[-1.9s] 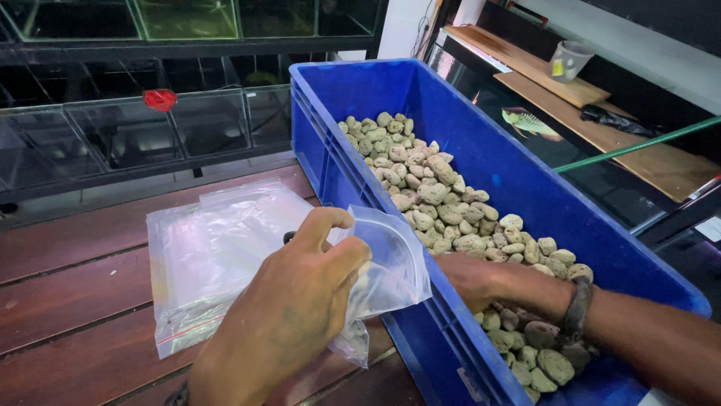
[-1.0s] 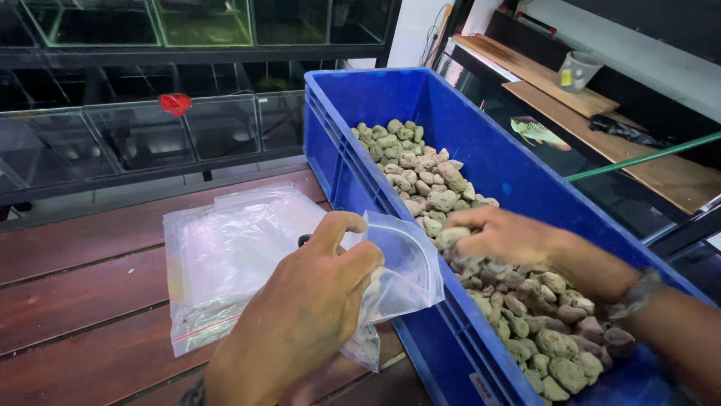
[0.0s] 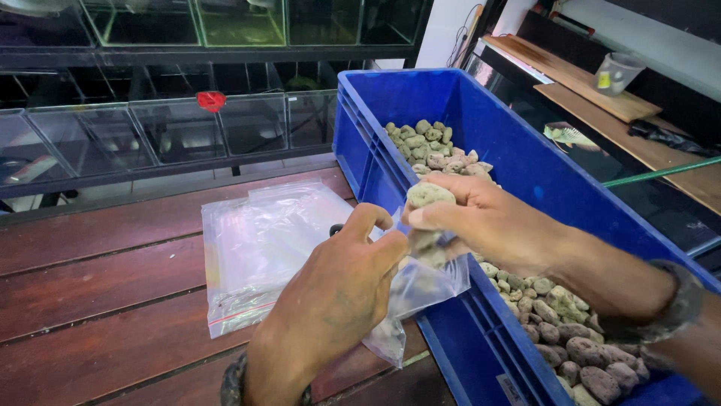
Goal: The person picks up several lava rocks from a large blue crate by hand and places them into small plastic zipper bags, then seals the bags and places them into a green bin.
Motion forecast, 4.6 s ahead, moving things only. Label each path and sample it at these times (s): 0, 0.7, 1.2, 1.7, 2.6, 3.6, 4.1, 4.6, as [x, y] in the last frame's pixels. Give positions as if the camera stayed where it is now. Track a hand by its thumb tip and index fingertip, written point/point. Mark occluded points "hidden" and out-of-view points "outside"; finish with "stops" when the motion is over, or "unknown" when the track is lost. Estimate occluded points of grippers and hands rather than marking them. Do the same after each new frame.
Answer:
clear zipper bag: [417, 284] [392, 285] [394, 277] [271, 364] [233, 300] [238, 310] [232, 319] [255, 325]
handful of lava rocks: [429, 217] [389, 301] [388, 309] outside hidden hidden hidden hidden
left hand: [380, 265]/[382, 274] [361, 291]/[385, 256] [323, 246]/[330, 255] [178, 303]/[167, 310] [245, 359]/[219, 306] [257, 363]/[240, 314] [259, 360]/[241, 316] [257, 362]/[237, 301]
right hand: [415, 217]/[405, 226] [435, 289]/[431, 288] [466, 264]/[457, 261] [346, 284]/[346, 282] [235, 244]/[266, 198] [307, 285]/[308, 230] [247, 262]/[259, 272] [266, 299]/[282, 293]

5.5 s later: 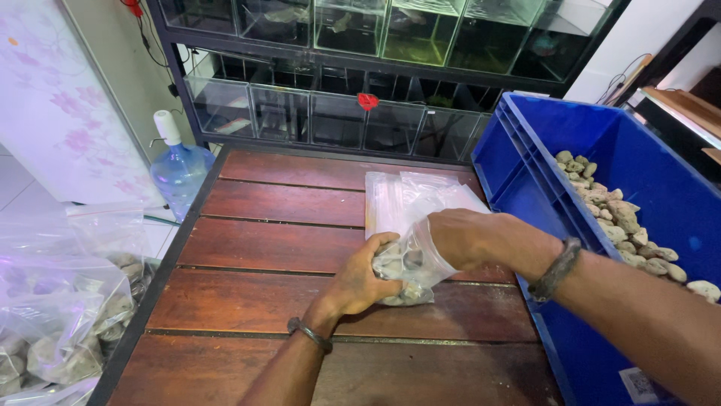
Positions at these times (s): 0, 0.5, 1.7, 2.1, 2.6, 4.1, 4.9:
clear zipper bag: [410, 263] [411, 264] [420, 265] [425, 254] [432, 257] [409, 248] [408, 254]
left hand: [400, 291]/[397, 239] [404, 287]/[393, 232] [410, 295]/[404, 240] [418, 293]/[410, 244] [421, 291]/[411, 247] [398, 211]/[395, 208] [417, 210]/[411, 207]
right hand: [415, 251]/[430, 256] [426, 266]/[445, 265] [439, 254]/[442, 253] [484, 222]/[479, 215] [514, 256]/[499, 226] [456, 219]/[459, 208] [433, 212]/[426, 218]

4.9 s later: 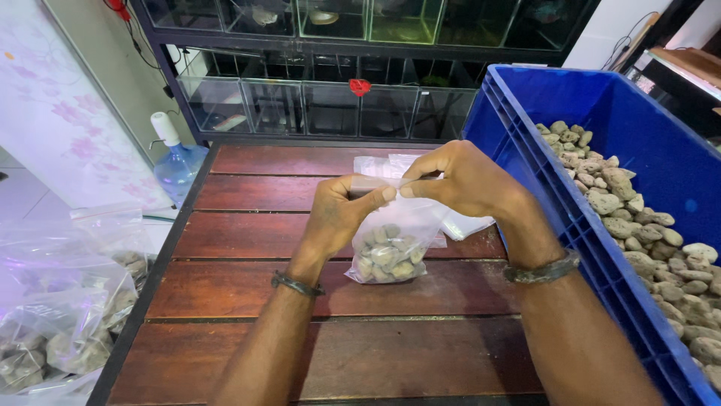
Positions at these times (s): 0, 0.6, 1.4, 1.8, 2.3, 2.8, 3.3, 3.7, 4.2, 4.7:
clear zipper bag: [390, 233] [393, 233] [401, 232] [387, 230] [344, 229] outside outside outside outside outside
left hand: [397, 190]/[392, 188] [358, 194]/[359, 188] [395, 188]/[391, 186] [388, 188]/[384, 188] [346, 199]/[342, 195] [76, 284]/[96, 273] outside outside outside [198, 266]/[206, 263]
right hand: [411, 190]/[405, 197] [407, 190]/[403, 197] [462, 187]/[461, 194] [428, 197]/[422, 167] [381, 186]/[392, 191] [100, 194]/[126, 206] outside outside/[1, 356] outside/[2, 340] [216, 220]/[218, 228]

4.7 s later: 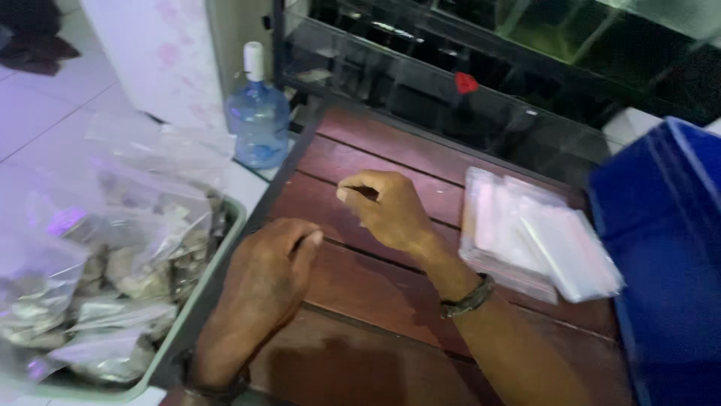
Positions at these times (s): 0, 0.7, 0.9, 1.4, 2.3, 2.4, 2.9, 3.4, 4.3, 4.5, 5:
clear zipper bag: [563, 248] [563, 248] [563, 248] [561, 252] [512, 234] [514, 230] [590, 248] [617, 301] [584, 289] [572, 278] [565, 279]
left hand: [315, 239]/[319, 237] [559, 315]/[564, 275] [567, 324]/[563, 278] [559, 235]/[543, 248] [538, 199]/[523, 211] [536, 208]/[522, 207] [637, 267]/[618, 242] [634, 307]/[618, 300] [613, 297]/[614, 297] [614, 309]/[614, 306] [655, 318]/[612, 314]
right hand: [343, 193]/[339, 201] [584, 268]/[586, 265] [587, 267]/[591, 266] [556, 272]/[576, 228] [562, 228]/[558, 218] [569, 192]/[564, 190] [640, 278]/[639, 265] [643, 313]/[628, 333] [642, 320]/[637, 323] [633, 326]/[635, 319] [643, 314]/[630, 332]

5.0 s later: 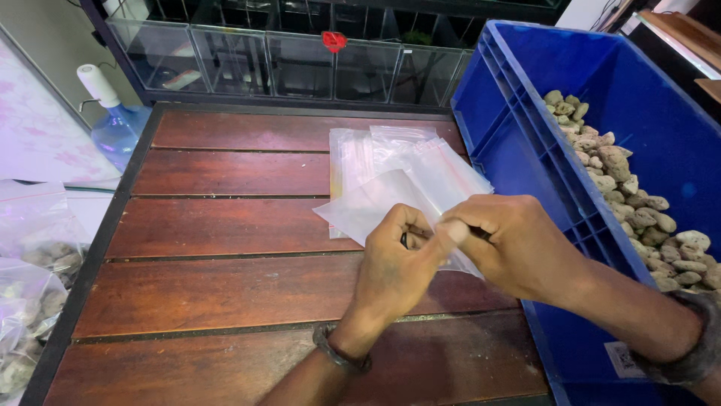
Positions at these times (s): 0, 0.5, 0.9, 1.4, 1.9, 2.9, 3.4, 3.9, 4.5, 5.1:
clear zipper bag: [389, 214] [440, 183] [431, 207] [455, 196] [446, 224] [548, 224] [548, 231] [551, 216] [535, 216] [503, 237]
handful of large lava rocks: hidden hidden hidden hidden hidden hidden hidden [589, 194] [593, 149] [547, 172]
left hand: [453, 224]/[434, 231] [448, 175]/[449, 195] [447, 186]/[441, 206] [424, 189]/[408, 198] [442, 187]/[446, 193] [539, 210]/[506, 205] [518, 220]/[503, 220] [534, 211]/[511, 206] [530, 201]/[513, 196] [522, 193]/[502, 198]
right hand: [451, 223]/[444, 244] [468, 188]/[462, 205] [474, 190]/[474, 202] [508, 175]/[512, 170] [461, 223]/[444, 183] [602, 161]/[597, 146] [567, 187]/[575, 176] [578, 203]/[591, 186] [592, 150]/[559, 130] [536, 145]/[513, 161]

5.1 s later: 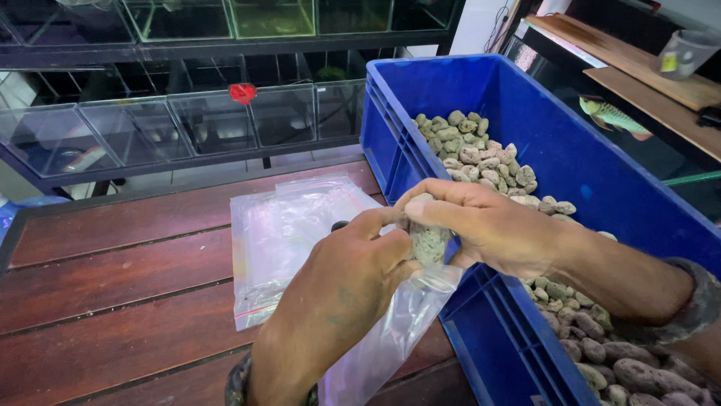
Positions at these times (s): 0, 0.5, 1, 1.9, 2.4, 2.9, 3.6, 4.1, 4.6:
clear zipper bag: [397, 316] [397, 302] [389, 295] [385, 267] [425, 274] [444, 282] [437, 289] [435, 285] [430, 286]
handful of large lava rocks: [428, 232] [436, 244] [402, 234] [379, 312] [390, 317] [395, 324] [401, 334] [399, 334] [396, 337]
handful of small lava rocks: hidden hidden hidden hidden hidden hidden hidden [514, 241] [529, 224]
left hand: [408, 260]/[389, 269] [409, 265]/[415, 249] [406, 256]/[408, 245] [368, 241]/[337, 256] [410, 263]/[386, 264] [431, 282]/[416, 278] [407, 288]/[398, 290] [409, 274]/[406, 281] [412, 275]/[401, 283]
right hand: [409, 207]/[393, 225] [411, 234]/[400, 244] [414, 250]/[388, 202] [424, 246]/[439, 251] [497, 243]/[485, 208] [480, 255]/[478, 224] [484, 271]/[472, 255] [496, 280]/[492, 270] [518, 230]/[512, 235]

